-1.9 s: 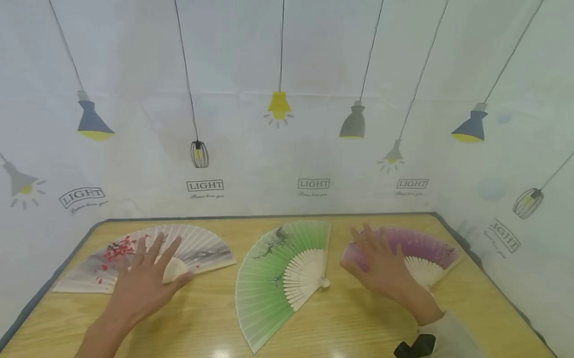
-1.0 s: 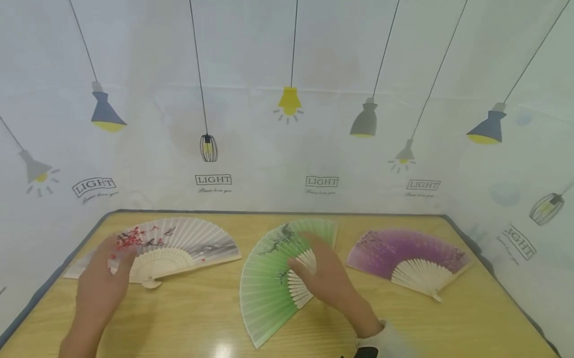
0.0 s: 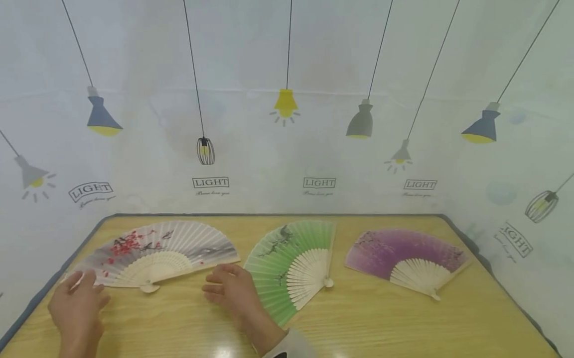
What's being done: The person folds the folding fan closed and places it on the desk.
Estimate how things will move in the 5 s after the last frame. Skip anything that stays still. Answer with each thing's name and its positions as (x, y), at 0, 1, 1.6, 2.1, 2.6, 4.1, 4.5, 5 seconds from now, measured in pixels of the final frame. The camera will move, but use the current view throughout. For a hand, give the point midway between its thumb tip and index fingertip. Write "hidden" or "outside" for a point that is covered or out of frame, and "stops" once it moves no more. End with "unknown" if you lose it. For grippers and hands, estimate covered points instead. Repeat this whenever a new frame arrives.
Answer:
white folding fan with red blossoms: (158, 252) (158, 252) (158, 250) (157, 249) (157, 241) (231, 226) (255, 219) (260, 216)
left hand: (96, 266) (107, 266) (99, 270) (94, 273) (98, 273) (188, 237) (213, 233) (217, 232)
right hand: (219, 265) (202, 269) (198, 262) (199, 260) (204, 255) (270, 236) (292, 235) (299, 235)

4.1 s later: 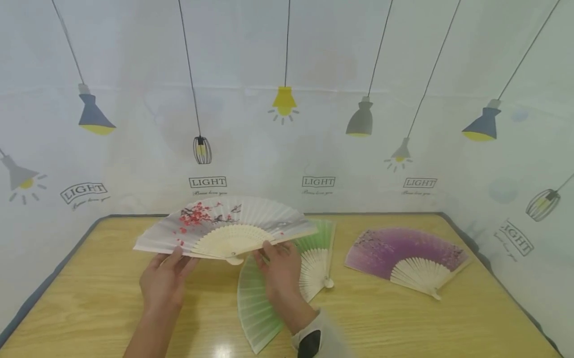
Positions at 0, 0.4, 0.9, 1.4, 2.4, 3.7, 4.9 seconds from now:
white folding fan with red blossoms: (229, 228) (253, 221) (258, 218) (258, 218) (259, 225) (255, 230) (253, 233)
left hand: (185, 239) (210, 235) (215, 233) (212, 232) (217, 231) stops
right hand: (268, 237) (292, 235) (298, 235) (298, 235) (296, 233) (290, 234) (283, 235)

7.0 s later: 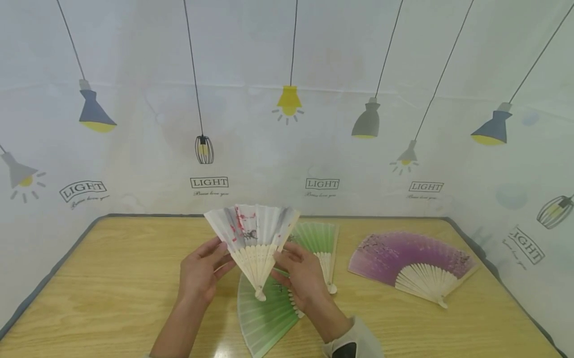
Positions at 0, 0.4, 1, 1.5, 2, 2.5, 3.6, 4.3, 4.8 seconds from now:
left hand: (230, 237) (231, 237) (233, 237) (234, 238) (235, 238) (236, 237) (239, 239) stops
right hand: (281, 244) (281, 244) (278, 244) (277, 243) (275, 244) (274, 244) (271, 246) (267, 247) (265, 248)

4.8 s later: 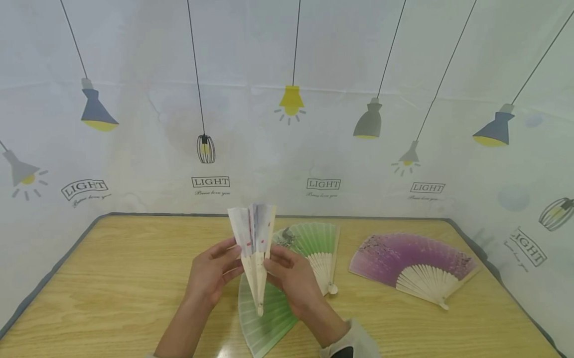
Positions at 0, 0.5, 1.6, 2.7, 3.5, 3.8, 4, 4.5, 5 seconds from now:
white folding fan with red blossoms: (254, 249) (254, 251) (254, 254) (254, 256) (257, 261) (256, 264) (255, 264) (239, 263) (201, 263)
left hand: (243, 240) (245, 241) (248, 242) (249, 243) (254, 243) (255, 243) (254, 243) (241, 242) (204, 240)
right hand: (266, 248) (265, 249) (262, 251) (262, 252) (264, 250) (262, 252) (261, 251) (250, 248) (213, 252)

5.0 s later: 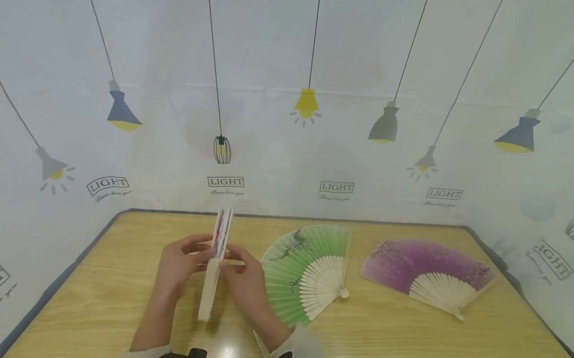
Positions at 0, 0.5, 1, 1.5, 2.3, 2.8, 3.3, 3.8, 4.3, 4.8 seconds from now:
white folding fan with red blossoms: (215, 261) (198, 265) (189, 274) (185, 277) (202, 269) (222, 269) stops
left hand: (218, 239) (200, 248) (192, 257) (188, 258) (204, 253) (220, 253) (224, 252) (234, 246) (286, 274) (328, 304)
right hand: (227, 251) (210, 255) (200, 260) (196, 260) (213, 252) (230, 248) (234, 248) (252, 246) (316, 246) (354, 255)

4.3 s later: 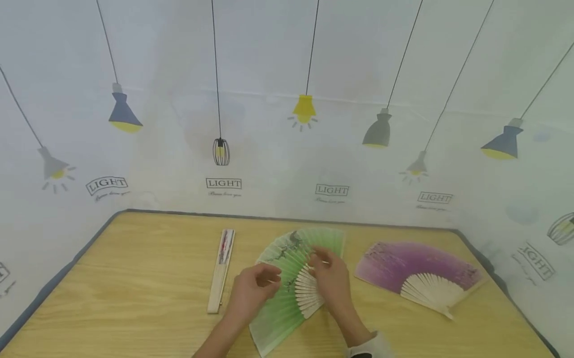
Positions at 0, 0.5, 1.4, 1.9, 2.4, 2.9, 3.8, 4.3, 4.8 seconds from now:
green folding fan: (297, 274) (297, 274) (299, 269) (304, 251) (304, 244) (302, 241) (300, 244) (298, 246) (297, 248)
left hand: (282, 273) (323, 303) (329, 315) (311, 293) (276, 269) (270, 263) stops
right hand: (312, 247) (348, 255) (341, 261) (338, 260) (328, 264) (325, 267) (325, 267) (324, 266) (320, 267)

